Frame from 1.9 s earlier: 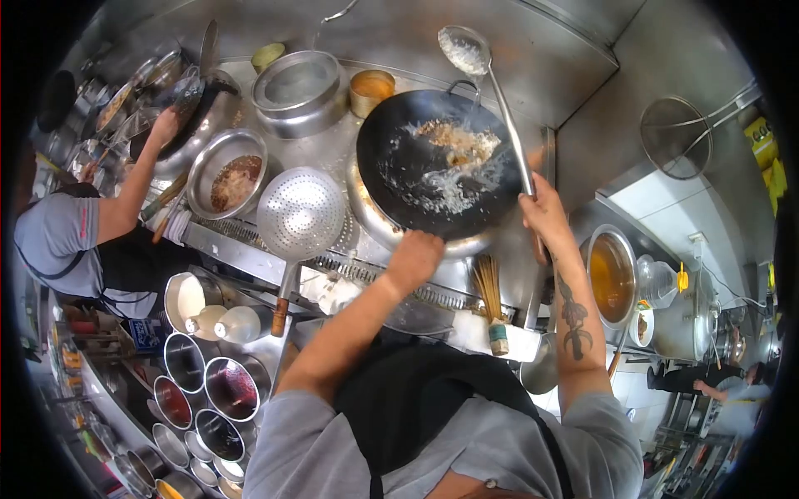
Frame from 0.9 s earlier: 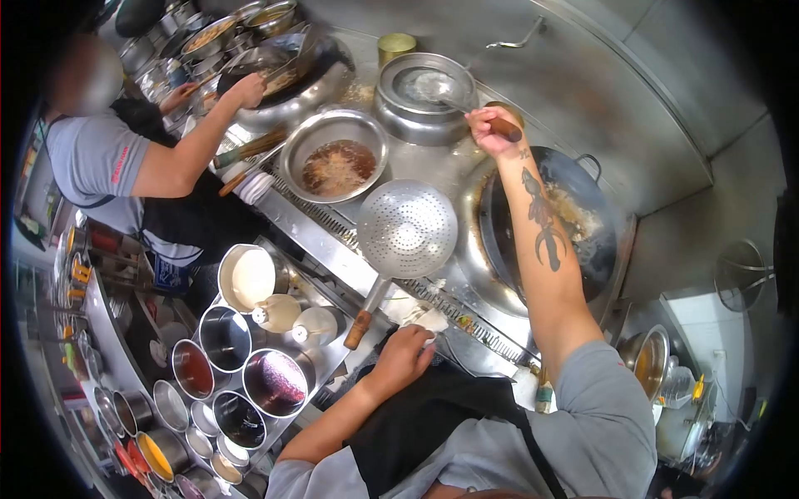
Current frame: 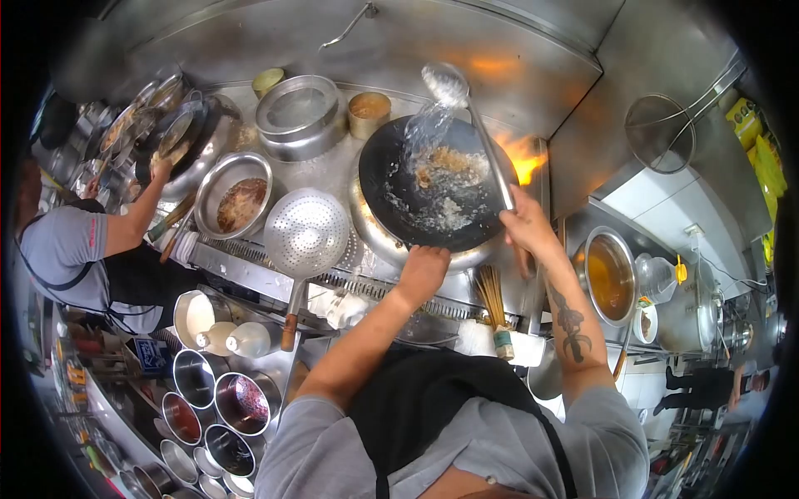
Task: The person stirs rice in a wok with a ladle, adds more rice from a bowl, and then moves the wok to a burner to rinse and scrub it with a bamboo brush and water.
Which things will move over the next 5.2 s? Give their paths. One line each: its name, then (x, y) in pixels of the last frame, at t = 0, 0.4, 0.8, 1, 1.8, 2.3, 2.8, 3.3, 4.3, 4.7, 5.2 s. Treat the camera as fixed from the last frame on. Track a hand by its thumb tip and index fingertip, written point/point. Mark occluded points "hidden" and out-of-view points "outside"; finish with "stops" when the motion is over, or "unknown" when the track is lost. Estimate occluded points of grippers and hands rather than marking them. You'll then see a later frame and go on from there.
long steel ladle with wooden grip: (484, 143) (439, 114) (325, 101) (305, 118) (434, 157) (475, 215) (402, 233) (400, 204) (383, 219) (386, 211) (390, 217)
bamboo wok brush: (496, 314) (496, 314) (496, 314) (496, 314) (496, 314) (496, 314) (496, 314) (514, 304) (464, 193) (457, 204) (458, 204)
left hand: (444, 262)/(442, 262) (441, 262)/(440, 256) (348, 332)/(345, 322) (321, 347)/(318, 339) (365, 348)/(368, 343) (439, 263)/(457, 269) (364, 282)/(367, 283) (352, 253)/(355, 231) (322, 239)/(324, 232) (329, 228)/(328, 221) (332, 235)/(333, 226)
right hand: (501, 212)/(498, 192) (461, 171)/(456, 165) (335, 127)/(336, 130) (310, 134)/(310, 135) (468, 167)/(447, 169) (455, 246)/(459, 245) (500, 309)/(511, 302) (511, 306)/(511, 305) (479, 205)/(485, 199) (475, 217)/(481, 211) (471, 215)/(477, 208)

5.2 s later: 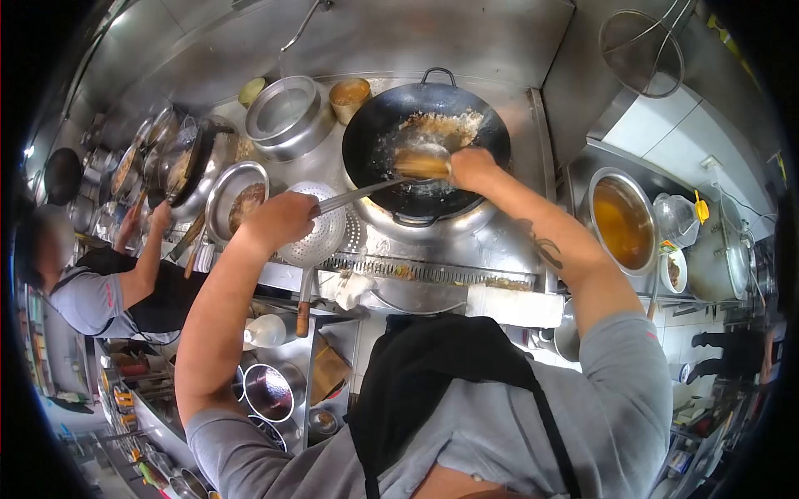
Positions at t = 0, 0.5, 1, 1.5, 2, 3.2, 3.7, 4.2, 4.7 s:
bamboo wok brush: (437, 167) (457, 152) (448, 160) (435, 158) (453, 148) (441, 179) (444, 146) (448, 162) (444, 157)
left hand: (307, 221)/(308, 213) (305, 231)/(307, 222) (304, 243)/(306, 232) (308, 242)/(311, 230) (315, 217)/(322, 211) (301, 226)/(306, 223) (311, 231)/(316, 224) (310, 224)/(312, 217) (306, 225)/(307, 224)
right hand: (453, 176)/(460, 168) (471, 159)/(477, 152) (463, 165)/(474, 156) (457, 164)/(462, 158) (468, 162)/(476, 158) (456, 186)/(465, 181) (461, 161)/(466, 158) (469, 168)/(476, 161) (457, 169)/(466, 160)

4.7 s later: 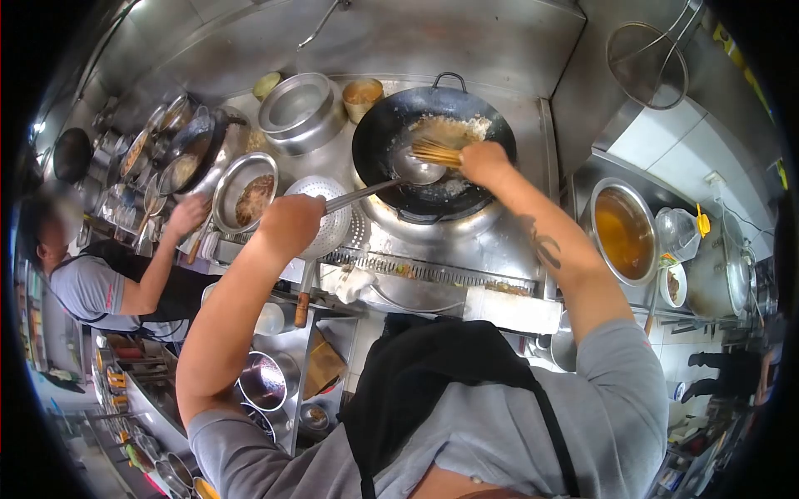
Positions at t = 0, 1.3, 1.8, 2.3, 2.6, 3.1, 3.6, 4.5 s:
long steel ladle with wooden grip: (362, 193) (366, 171) (367, 163) (366, 162) (365, 183) (367, 208) (361, 203) (360, 183)
bamboo wok brush: (449, 156) (447, 144) (463, 165) (465, 167) (469, 154) (448, 160) (481, 158) (479, 139)
left hand: (313, 213)/(314, 212) (317, 176)/(316, 174) (319, 166)/(317, 161) (315, 164)/(314, 159) (308, 206)/(301, 202) (324, 256)/(312, 253) (327, 250)/(316, 247) (313, 237)/(305, 231)
right hand: (462, 170)/(472, 163) (456, 166)/(464, 160) (477, 177)/(482, 168) (480, 171)/(489, 166) (484, 163)/(491, 157) (474, 172)/(479, 161) (496, 163)/(507, 155) (500, 162)/(508, 155)

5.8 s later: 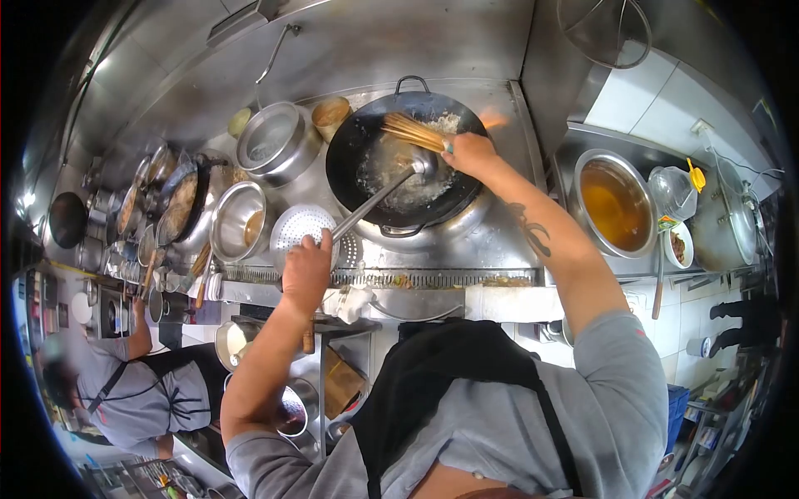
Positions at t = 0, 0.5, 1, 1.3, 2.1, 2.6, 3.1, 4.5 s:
long steel ladle with wooden grip: (362, 210) (348, 213) (345, 210) (340, 214) (346, 208) (346, 210) (344, 208) (339, 184)
bamboo wok brush: (427, 138) (467, 161) (444, 144) (462, 140) (448, 161) (446, 162) (459, 151) (479, 148)
left hand: (320, 260)/(321, 241) (314, 272)/(304, 270) (316, 275)/(310, 276) (299, 270)/(292, 267) (297, 262)/(290, 259) (309, 264)/(298, 264) (305, 266)/(294, 261) (324, 259)/(318, 261)
right hand: (448, 156)/(455, 148) (476, 172)/(484, 166) (464, 170)/(470, 162) (480, 160)/(484, 151) (462, 172)/(472, 167) (464, 173)/(473, 169) (470, 162)/(479, 162) (487, 157)/(495, 143)

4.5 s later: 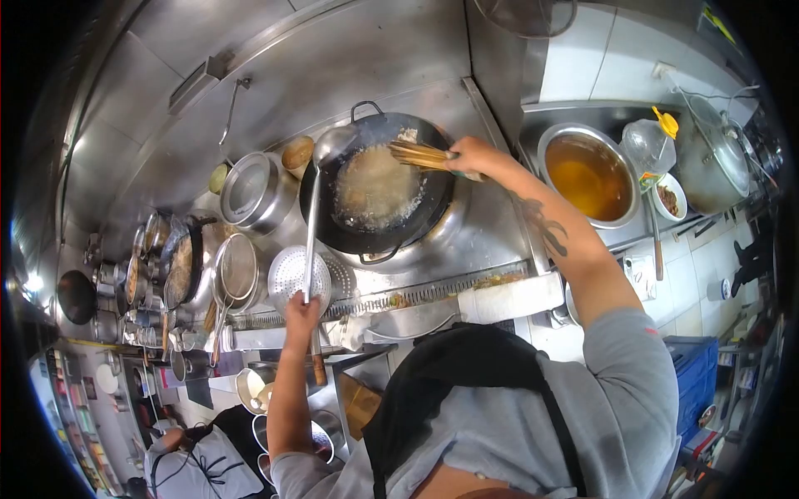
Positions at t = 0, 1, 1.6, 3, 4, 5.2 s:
long steel ladle with wooden grip: (312, 225) (453, 190) (314, 206) (338, 196) (506, 234) (506, 234)
bamboo wok brush: (434, 158) (508, 102) (462, 76) (504, 107) (534, 166) (345, 203)
left hand: (314, 297)/(308, 299) (438, 249)/(432, 241) (303, 289)/(297, 297) (331, 281)/(323, 265) (523, 276)/(516, 273) (389, 253)/(387, 258)
right hand: (443, 165)/(450, 148) (530, 142)/(536, 132) (500, 117)/(499, 104) (531, 132)/(531, 125) (548, 202)/(550, 194) (362, 210)/(367, 199)

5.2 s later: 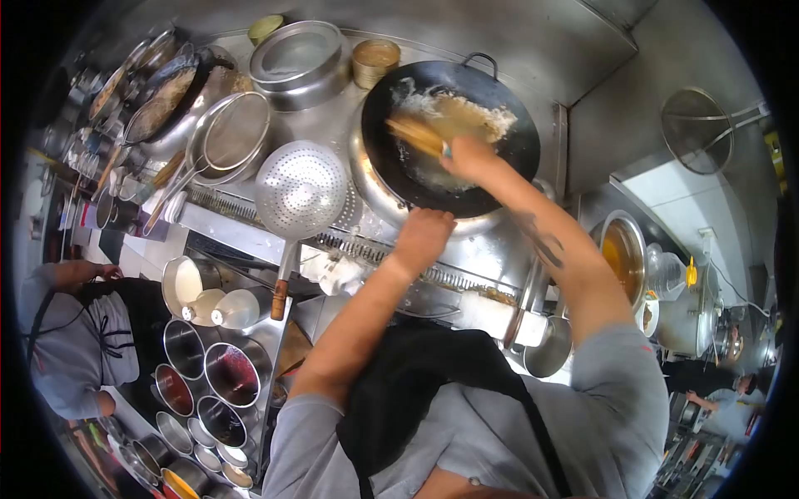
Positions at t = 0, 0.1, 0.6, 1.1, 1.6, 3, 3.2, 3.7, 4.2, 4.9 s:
bamboo wok brush: (428, 141) (427, 166) (449, 189) (514, 146) (442, 115) (462, 181) (436, 146) (435, 176) (465, 167) (480, 179)
left hand: (452, 226)/(445, 228) (454, 228)/(447, 230) (455, 228)/(450, 230) (457, 228)/(452, 229) (448, 230)/(446, 230) (446, 229)/(443, 230) (447, 229)/(444, 228) (446, 230)/(445, 228) (450, 229)/(446, 228) (437, 274)/(440, 265)
right hand: (444, 162)/(452, 154) (446, 181)/(451, 165) (471, 206)/(479, 199) (529, 174)/(538, 168) (452, 128)/(458, 118) (479, 185)/(477, 171) (456, 158)/(460, 146) (457, 189)/(460, 178) (482, 175)/(492, 165) (507, 184)/(510, 166)

